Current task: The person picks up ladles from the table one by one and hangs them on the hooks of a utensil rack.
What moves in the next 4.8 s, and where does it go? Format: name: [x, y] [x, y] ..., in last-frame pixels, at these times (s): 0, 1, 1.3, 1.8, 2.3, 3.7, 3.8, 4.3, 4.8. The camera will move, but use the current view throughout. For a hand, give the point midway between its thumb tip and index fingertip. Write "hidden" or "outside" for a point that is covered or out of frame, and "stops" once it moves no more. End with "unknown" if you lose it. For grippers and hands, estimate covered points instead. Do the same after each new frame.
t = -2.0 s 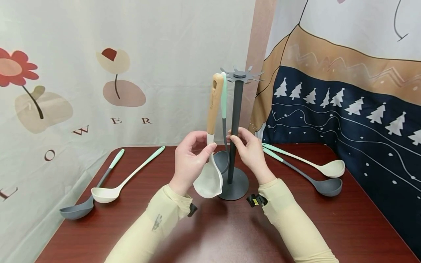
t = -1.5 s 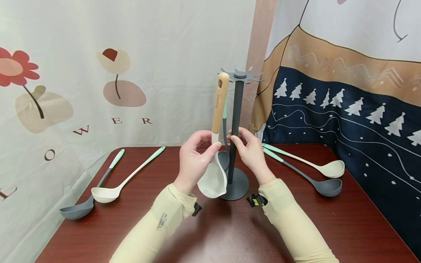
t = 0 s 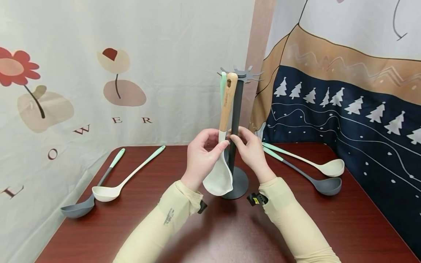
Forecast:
white ladle with wooden handle: [222, 137] [216, 117] stops
left hand: [220, 139] [210, 143] [201, 145] [188, 151] [176, 153] [150, 150] [149, 150] unknown

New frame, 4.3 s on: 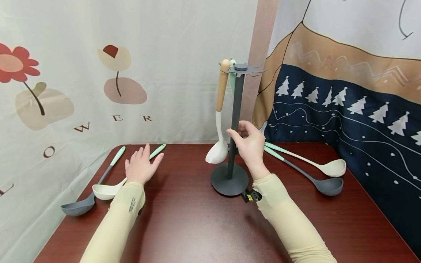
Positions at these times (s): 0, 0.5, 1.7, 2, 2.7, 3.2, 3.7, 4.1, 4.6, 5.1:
cream ladle with mint handle: [126, 179] [126, 179] [126, 179] [126, 179] [130, 173] [131, 173] [132, 174] [145, 166] [162, 155] [172, 147]

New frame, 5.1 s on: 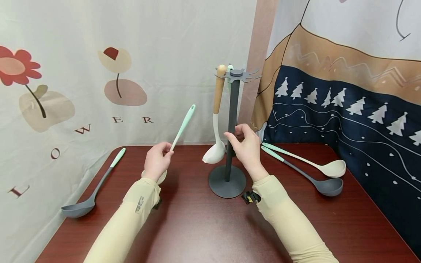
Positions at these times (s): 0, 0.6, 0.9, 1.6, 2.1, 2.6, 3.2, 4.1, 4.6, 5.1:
cream ladle with mint handle: [172, 148] [175, 140] [176, 137] [182, 133] [189, 128] [196, 126] [203, 128] [209, 131] stops
left hand: [167, 150] [169, 142] [170, 141] [178, 140] [185, 138] [192, 138] [199, 139] [205, 141] stops

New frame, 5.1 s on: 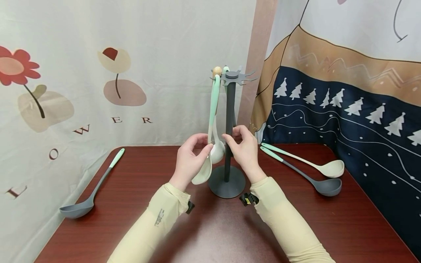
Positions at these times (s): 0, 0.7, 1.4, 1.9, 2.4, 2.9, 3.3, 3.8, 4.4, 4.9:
left hand: [204, 142] [187, 143] [175, 148] [170, 152] [164, 154] [157, 156] [150, 155] [139, 155] [126, 157] [120, 160]

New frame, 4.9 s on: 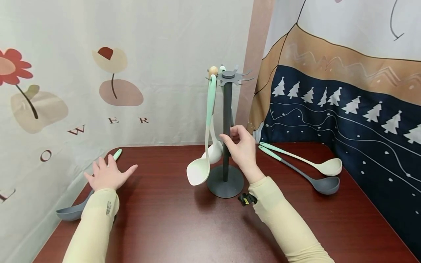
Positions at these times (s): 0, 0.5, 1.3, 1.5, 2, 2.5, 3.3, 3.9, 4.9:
gray ladle with mint handle: [93, 191] [93, 191] [96, 186] [95, 185] [98, 185] [103, 184] [125, 170] [143, 160] [167, 157]
left hand: [116, 161] [107, 169] [101, 178] [100, 180] [95, 184] [97, 182] [119, 172] [137, 161] [161, 160]

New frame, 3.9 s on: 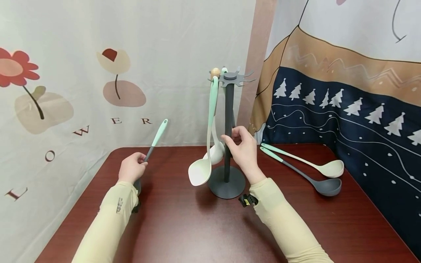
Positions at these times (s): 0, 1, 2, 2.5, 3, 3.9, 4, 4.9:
gray ladle with mint handle: [145, 160] [169, 157] [174, 150] [183, 149] [196, 149] [211, 148] [211, 148] [216, 148]
left hand: [139, 162] [163, 160] [171, 156] [180, 158] [193, 158] [207, 157] [208, 157] [212, 157]

